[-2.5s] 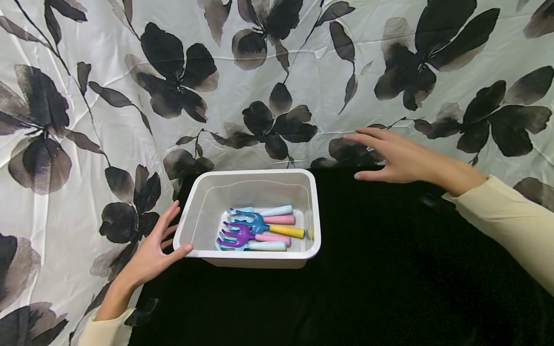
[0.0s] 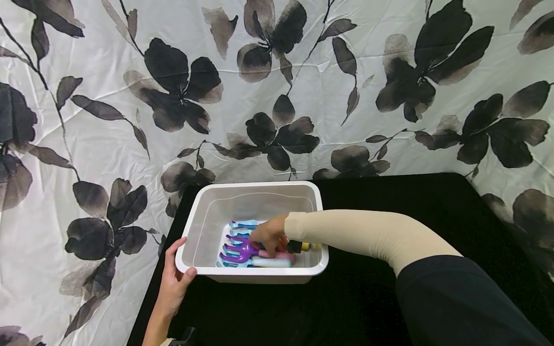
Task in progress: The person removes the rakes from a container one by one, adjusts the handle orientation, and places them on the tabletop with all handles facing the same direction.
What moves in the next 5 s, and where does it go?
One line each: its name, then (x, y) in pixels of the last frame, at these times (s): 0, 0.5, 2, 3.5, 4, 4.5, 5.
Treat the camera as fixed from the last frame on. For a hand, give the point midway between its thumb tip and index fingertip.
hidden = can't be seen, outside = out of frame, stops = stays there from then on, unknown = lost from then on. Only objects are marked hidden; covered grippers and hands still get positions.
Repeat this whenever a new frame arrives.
purple rake with pink handle: (258, 252) (258, 246) (346, 152) (443, 193) (444, 195) (446, 195) (461, 209)
right hand: (273, 255) (273, 248) (354, 159) (449, 198) (449, 201) (448, 200) (445, 189)

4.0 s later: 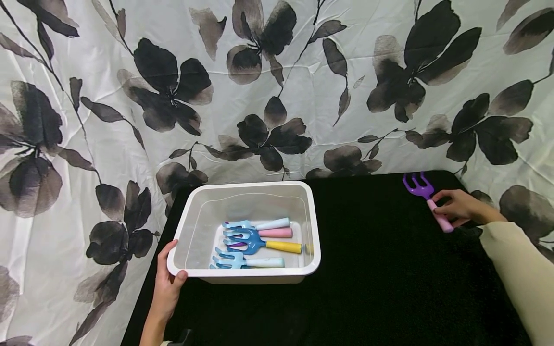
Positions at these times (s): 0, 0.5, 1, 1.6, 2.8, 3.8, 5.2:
right hand: (442, 206) (442, 205) (438, 194) (393, 160) (282, 173) (271, 242) (276, 247)

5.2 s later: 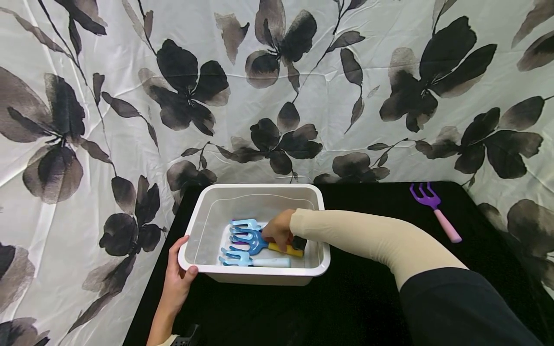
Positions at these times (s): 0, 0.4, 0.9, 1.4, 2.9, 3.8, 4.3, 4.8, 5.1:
blue rake with yellow handle: (267, 245) (264, 239) (263, 225) (281, 193) (417, 204) (420, 212) (421, 211) (443, 232) (443, 232)
right hand: (286, 250) (279, 242) (278, 229) (295, 196) (422, 209) (427, 217) (428, 216) (414, 183) (386, 163)

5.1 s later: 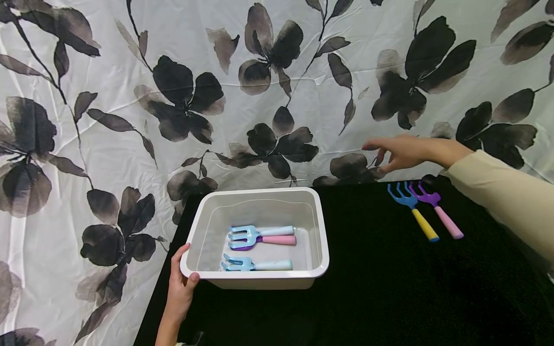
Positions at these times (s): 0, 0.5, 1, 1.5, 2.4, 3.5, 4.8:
light blue rake: (261, 233) (261, 233) (261, 233) (261, 233) (259, 235) (258, 231) (293, 158)
right hand: (377, 161) (325, 157) (283, 189) (267, 230) (272, 238) (272, 233) (311, 165)

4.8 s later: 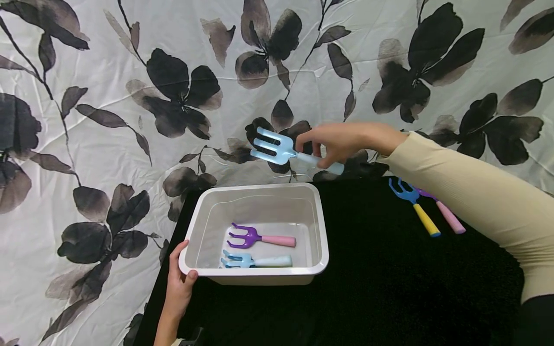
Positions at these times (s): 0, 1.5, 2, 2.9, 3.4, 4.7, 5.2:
light blue rake: (296, 155) (389, 204) (390, 203) (385, 212) stops
right hand: (314, 161) (402, 213) (402, 210) (373, 173) (316, 158) (262, 231) (274, 240)

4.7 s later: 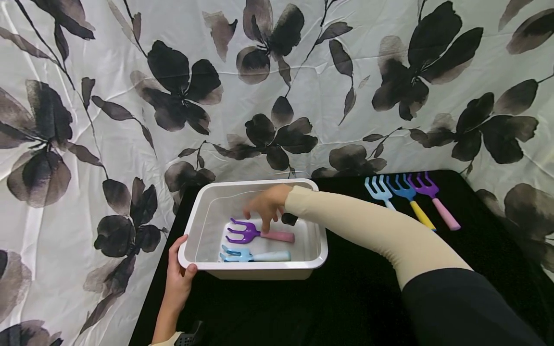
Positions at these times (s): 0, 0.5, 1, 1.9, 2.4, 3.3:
purple rake with pink handle: (261, 234) (261, 234) (260, 232) (255, 224) (255, 212) (349, 165)
right hand: (262, 227) (274, 236) (275, 233) (269, 227) (272, 215) (364, 172)

